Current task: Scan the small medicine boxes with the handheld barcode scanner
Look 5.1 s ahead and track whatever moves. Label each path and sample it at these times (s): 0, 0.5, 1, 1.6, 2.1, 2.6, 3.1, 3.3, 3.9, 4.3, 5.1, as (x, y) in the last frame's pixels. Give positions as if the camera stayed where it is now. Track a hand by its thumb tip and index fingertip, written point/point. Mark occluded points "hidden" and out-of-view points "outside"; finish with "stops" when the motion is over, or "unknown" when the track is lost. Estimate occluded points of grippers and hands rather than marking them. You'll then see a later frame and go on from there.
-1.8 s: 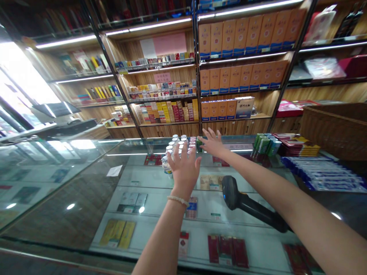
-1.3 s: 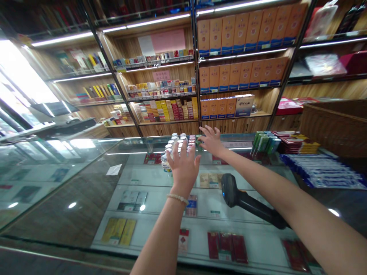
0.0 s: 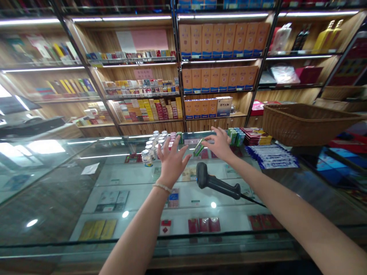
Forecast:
black handheld barcode scanner: (210, 181) (210, 181) (210, 181) (210, 181) (210, 181) (210, 181) (210, 181) (210, 181) (210, 179) (212, 163) (213, 173)
small green medicine box: (199, 148) (200, 149) (198, 149) (200, 153) (199, 151) (198, 152) (196, 150) (196, 150) (195, 150) (191, 148) (189, 149)
left hand: (190, 155)/(188, 148) (198, 159)/(194, 151) (193, 155)/(191, 150) (192, 158)/(191, 155) (195, 160)/(191, 149) (192, 157)/(189, 153) (189, 155)/(187, 152) (189, 155)/(187, 152) (188, 155)/(186, 152) (184, 153)/(182, 150) (182, 154)/(179, 150)
right hand: (202, 142)/(204, 142) (204, 141)/(206, 142) (205, 143)/(206, 145) (207, 152)/(205, 148) (207, 151)/(207, 147) (207, 151)/(204, 146) (203, 194)/(208, 160) (202, 195)/(208, 162) (212, 186)/(212, 175) (214, 172)/(213, 162) (209, 188)/(206, 180)

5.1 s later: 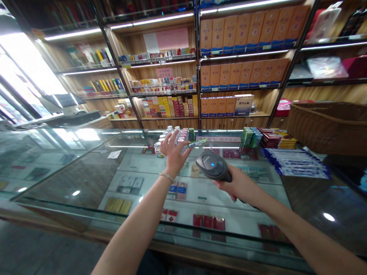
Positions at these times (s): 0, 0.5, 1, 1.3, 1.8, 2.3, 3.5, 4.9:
black handheld barcode scanner: (218, 169) (218, 170) (218, 169) (218, 168) (215, 170) (217, 169) (223, 175) (223, 175)
small green medicine box: (198, 144) (198, 143) (198, 143) (198, 143) (199, 143) (199, 143) (200, 143) (216, 147)
left hand: (191, 148)/(188, 144) (191, 148)/(189, 144) (191, 148)/(189, 144) (191, 148)/(189, 144) (192, 148)/(190, 145) (193, 147)/(190, 144) (193, 148)/(192, 145) (208, 153)/(206, 148)
right hand: (213, 184)/(210, 175) (213, 184)/(209, 169) (215, 183)/(213, 169) (214, 181)/(215, 168) (218, 180)/(217, 164) (220, 177)/(220, 167) (218, 179)/(219, 166) (223, 148)/(223, 144)

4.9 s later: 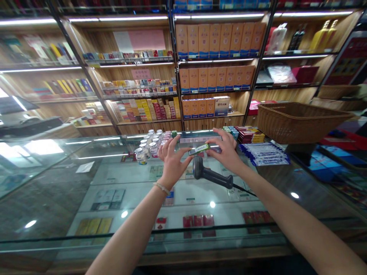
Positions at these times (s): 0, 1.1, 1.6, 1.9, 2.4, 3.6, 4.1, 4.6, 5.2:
small green medicine box: (199, 149) (209, 146) (228, 144) (234, 138) (231, 143) (231, 143) (230, 139) stops
left hand: (192, 155)/(190, 151) (207, 161)/(204, 154) (225, 157)/(222, 153) (228, 146)/(227, 140) (227, 146)/(226, 138) (227, 143)/(230, 138) (226, 137)/(228, 133) (225, 136)/(228, 132) (225, 136)/(226, 130)
right hand: (206, 149)/(205, 145) (210, 141)/(209, 136) (227, 137)/(225, 134) (233, 136)/(232, 133) (231, 141)/(230, 138) (235, 142)/(234, 137) (234, 136)/(232, 132) stops

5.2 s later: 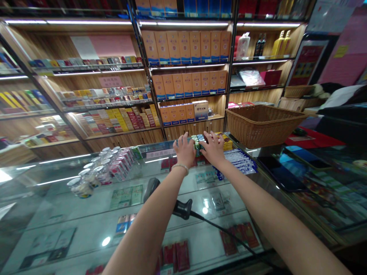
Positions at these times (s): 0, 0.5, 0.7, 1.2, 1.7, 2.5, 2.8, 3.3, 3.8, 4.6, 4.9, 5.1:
left hand: (193, 150)/(194, 143) (194, 151)/(191, 135) (193, 154)/(189, 135) (189, 152)/(182, 133) (162, 158)/(155, 138) unknown
right hand: (202, 150)/(199, 144) (200, 148)/(198, 136) (199, 147)/(199, 134) (193, 149)/(193, 136) (175, 154)/(175, 140) (168, 171)/(169, 157) (168, 173)/(168, 159) (168, 176)/(167, 163) (146, 163)/(146, 152) (138, 159)/(137, 149) (138, 156)/(139, 152) (139, 156)/(141, 153)

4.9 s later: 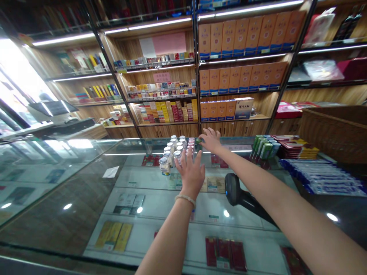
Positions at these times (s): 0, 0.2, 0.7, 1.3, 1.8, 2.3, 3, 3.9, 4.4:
small green medicine box: (198, 144) (202, 143) (217, 152) (228, 155) (231, 157) (232, 158) (232, 161) (230, 163) (224, 160)
left hand: (202, 165)/(201, 151) (202, 164)/(201, 152) (206, 163)/(204, 152) (221, 165)/(216, 154) (232, 170)/(223, 158) (227, 168)/(221, 160) (224, 166)/(219, 164) (222, 168)/(220, 162) (216, 165)/(214, 161)
right hand: (201, 143)/(200, 139) (202, 143)/(202, 141) (219, 148)/(219, 146) (235, 149)/(234, 148) (237, 151)/(237, 150) (239, 152)/(238, 152) (240, 163)/(237, 152) (240, 164)/(236, 159) (232, 173)/(240, 146)

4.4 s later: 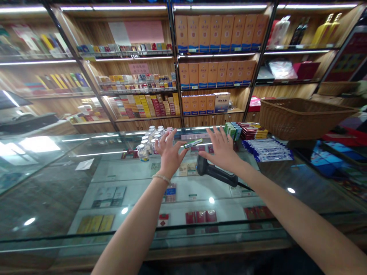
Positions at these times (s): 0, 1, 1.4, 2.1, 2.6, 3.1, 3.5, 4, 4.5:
black handheld barcode scanner: (209, 170) (207, 168) (209, 157) (214, 159) (212, 164) (212, 163) stops
right hand: (199, 153)/(206, 130) (207, 175)/(210, 165) (213, 167)/(214, 159) (214, 172)/(208, 164) (212, 177)/(205, 168) (212, 176)/(205, 168) (212, 176)/(206, 169) (211, 176)/(205, 166) (212, 173)/(209, 162)

